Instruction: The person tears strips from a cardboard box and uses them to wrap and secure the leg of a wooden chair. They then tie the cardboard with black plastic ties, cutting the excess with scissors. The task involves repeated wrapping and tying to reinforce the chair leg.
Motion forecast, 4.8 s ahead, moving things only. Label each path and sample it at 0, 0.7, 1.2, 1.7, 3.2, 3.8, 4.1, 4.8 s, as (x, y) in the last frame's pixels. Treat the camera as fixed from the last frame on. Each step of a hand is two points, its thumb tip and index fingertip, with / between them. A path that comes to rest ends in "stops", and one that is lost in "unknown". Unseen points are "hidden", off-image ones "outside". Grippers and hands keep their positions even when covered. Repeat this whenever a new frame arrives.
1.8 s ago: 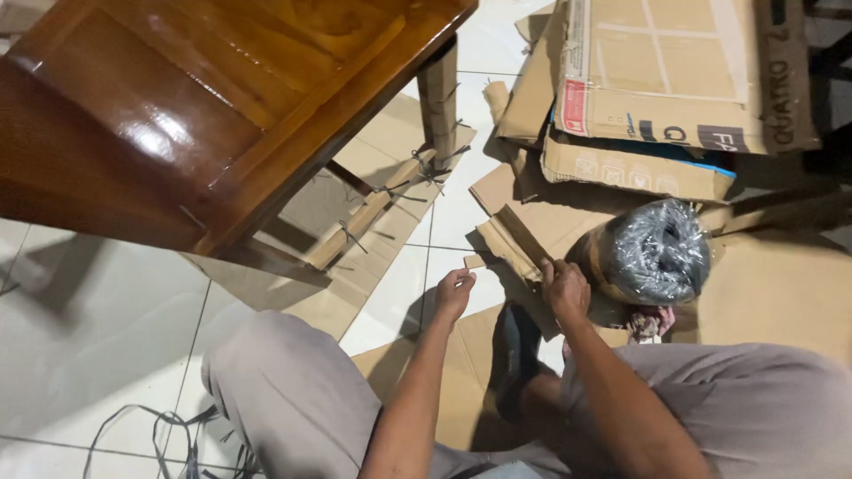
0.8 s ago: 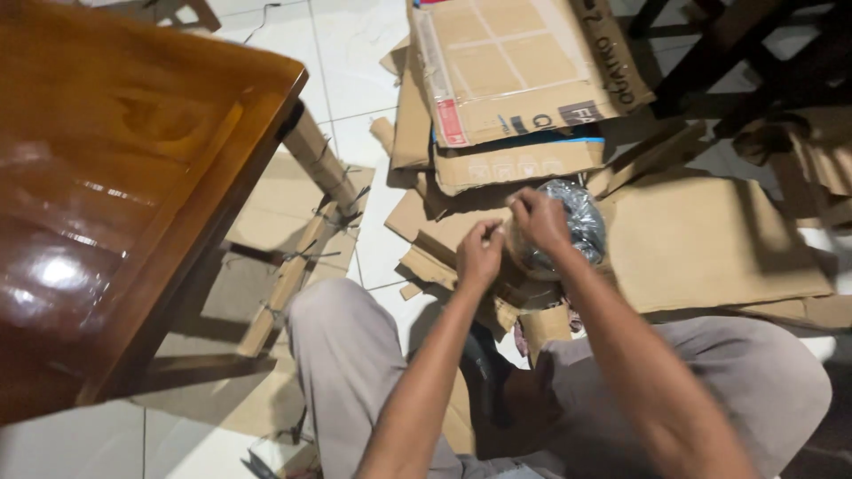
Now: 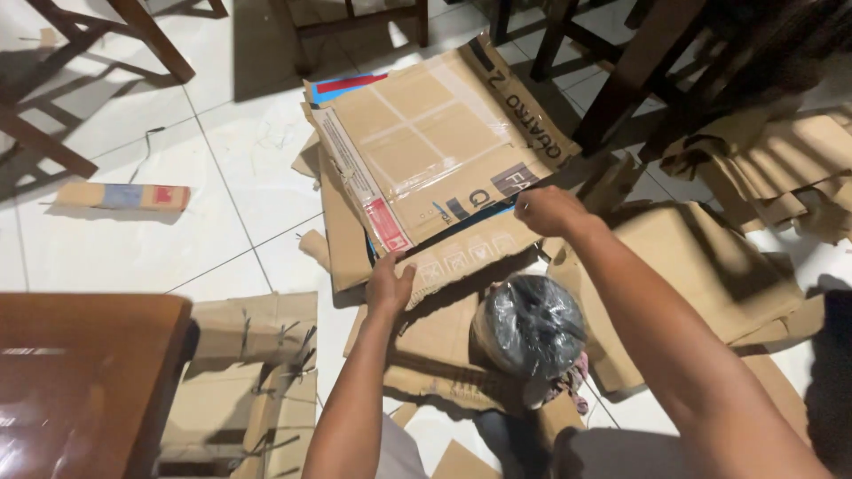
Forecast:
large printed QUATRO cardboard sheet: (437, 146) (437, 146) (416, 146) (380, 162) (377, 149) (364, 160) stops
long folded cardboard strip: (606, 186) (606, 186) (606, 186) (606, 186) (606, 186) (606, 186) (610, 193) (613, 163)
left hand: (414, 267)/(404, 256) (422, 245)/(419, 239) (382, 224)/(390, 234) (320, 226)/(322, 232) (415, 257)/(416, 241) (390, 257)/(403, 239) (382, 253)/(392, 240) (409, 246)/(407, 226)
right hand: (518, 215)/(517, 214) (479, 197)/(477, 202) (404, 244)/(402, 257) (458, 218)/(492, 194) (474, 171)/(499, 150) (477, 204)/(473, 191) (553, 230)/(568, 222) (568, 209)/(577, 186)

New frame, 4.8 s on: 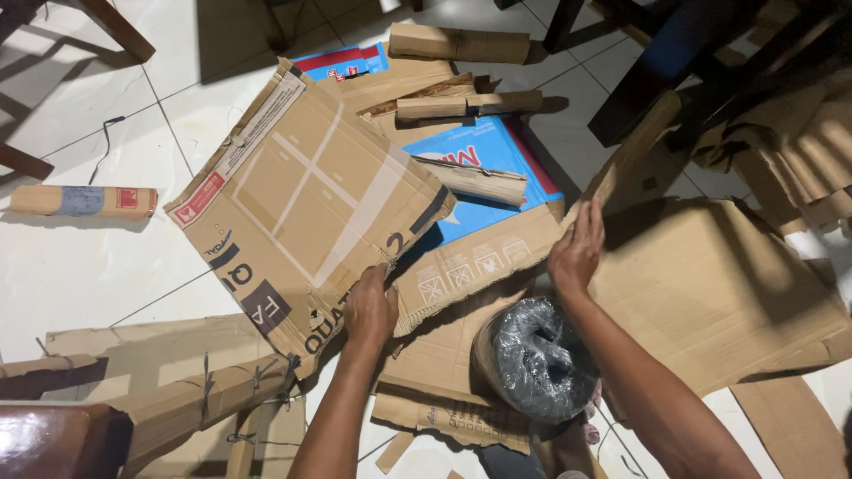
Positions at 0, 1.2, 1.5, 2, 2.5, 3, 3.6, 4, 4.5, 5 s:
large printed QUATRO cardboard sheet: (309, 213) (322, 209) (301, 199) (315, 195) stops
long folded cardboard strip: (623, 170) (625, 184) (563, 202) (477, 257) (369, 274) (386, 328) (303, 401) outside outside outside
left hand: (392, 290)/(386, 267) (374, 308)/(380, 283) (370, 315)/(338, 281) (441, 308)/(429, 267) (328, 275)/(317, 259) (300, 262)/(302, 243) (317, 394)/(283, 371) outside outside outside
right hand: (573, 228)/(581, 200) (594, 241)/(600, 218) (555, 241)/(560, 224) (416, 292)/(416, 281) (450, 247)/(447, 239) (400, 293)/(380, 289) (349, 382)/(334, 353) (334, 478)/(306, 439) outside outside

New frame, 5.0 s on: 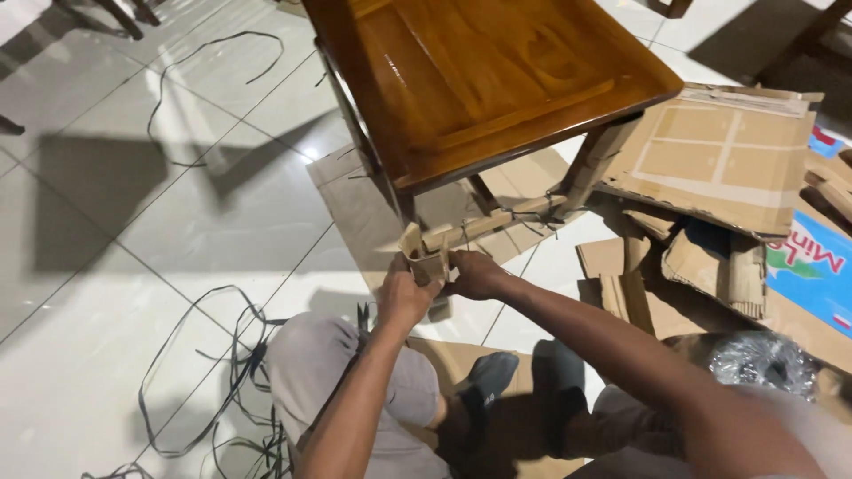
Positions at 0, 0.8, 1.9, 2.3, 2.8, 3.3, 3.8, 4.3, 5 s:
long folded cardboard strip: (427, 266) (391, 233) (412, 223) (413, 228) (411, 232) (409, 240) (412, 242) (411, 245) (400, 255)
left hand: (436, 279)/(408, 259) (411, 245)/(377, 222) (433, 245)/(418, 218) (439, 246)/(419, 217) (439, 247)/(417, 214) (441, 259)/(416, 224) (447, 261)/(415, 223) (444, 258)/(403, 224) (382, 362)/(365, 348)
right hand: (440, 295)/(449, 274) (413, 256)/(425, 247) (417, 249)/(427, 220) (413, 254)/(425, 221) (413, 259)/(420, 233) (421, 263)/(427, 254) (415, 275)/(428, 242) (416, 272)/(423, 255) (397, 279)/(428, 259)

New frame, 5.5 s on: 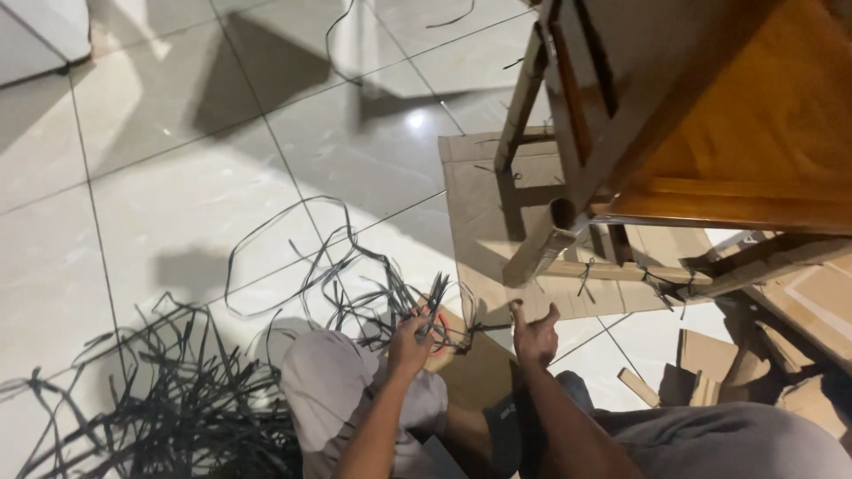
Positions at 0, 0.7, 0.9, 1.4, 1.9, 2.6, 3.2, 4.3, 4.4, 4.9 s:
left hand: (434, 336)/(428, 321) (425, 319)/(420, 309) (400, 313)/(397, 300) (250, 370)/(250, 359) (202, 397)/(195, 388) (166, 357)/(165, 353) (161, 364)/(161, 368) (188, 400)/(181, 376) (190, 399)/(193, 377) (181, 358)/(159, 332)
right hand: (493, 318)/(518, 313) (433, 330)/(438, 314) (403, 315)/(404, 308) (287, 373)/(279, 351) (264, 406)/(254, 390) (280, 401)/(260, 385) (283, 407)/(263, 391) (282, 400)/(265, 383) (284, 403)/(264, 385) (275, 396)/(259, 378)

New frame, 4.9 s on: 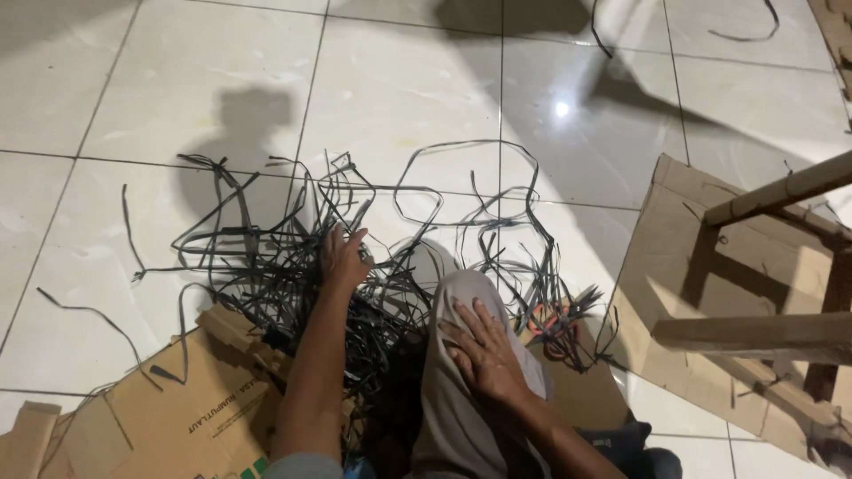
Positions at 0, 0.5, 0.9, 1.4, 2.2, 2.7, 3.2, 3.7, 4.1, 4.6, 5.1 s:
long folded cardboard strip: (752, 335) (752, 335) (752, 335) (752, 335) (752, 335) (752, 335) (752, 335) (752, 335) (752, 335) (752, 335) (784, 328)
black plastic tie: hidden hidden (349, 232) (420, 170) (701, 343) (741, 381) (751, 401) (775, 422) (752, 400) (766, 424) (774, 431)
left hand: (369, 259)/(364, 227) (368, 250)/(365, 226) (350, 254)/(356, 250) (428, 185)/(432, 177) (694, 349)/(710, 349) (718, 340)/(735, 338) (659, 388)/(643, 385) (753, 391)/(751, 389) (779, 383)/(764, 378) outside/(850, 273) (814, 365)/(839, 309)
right hand: (450, 353)/(443, 327) (448, 351)/(441, 326) (447, 346)/(440, 322) (452, 357)/(442, 335) (742, 364)/(719, 345) (802, 403)/(787, 390) (821, 430)/(814, 434) (847, 431)/(837, 422) (741, 422)/(731, 420) (764, 436)/(751, 434) (778, 431)/(765, 428)

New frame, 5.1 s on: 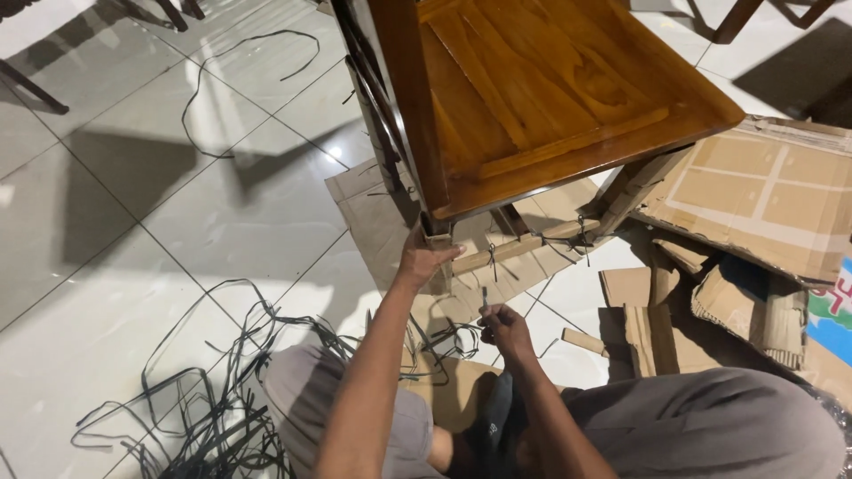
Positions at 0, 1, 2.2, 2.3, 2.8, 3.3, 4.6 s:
black plastic tie: (485, 311) (434, 247) (423, 255) (426, 256) (441, 260) (449, 273) (442, 274)
left hand: (460, 258)/(440, 216) (444, 239)/(434, 209) (413, 245)/(416, 247) (415, 244)/(420, 249) (421, 250)/(419, 253) (440, 262)/(437, 266) (447, 285)/(449, 275)
right hand: (484, 311)/(482, 313) (414, 253)/(439, 251) (426, 255)/(453, 255) (430, 255)/(448, 250) (454, 267)/(450, 259) (457, 283)/(453, 279) (441, 265)/(444, 266)

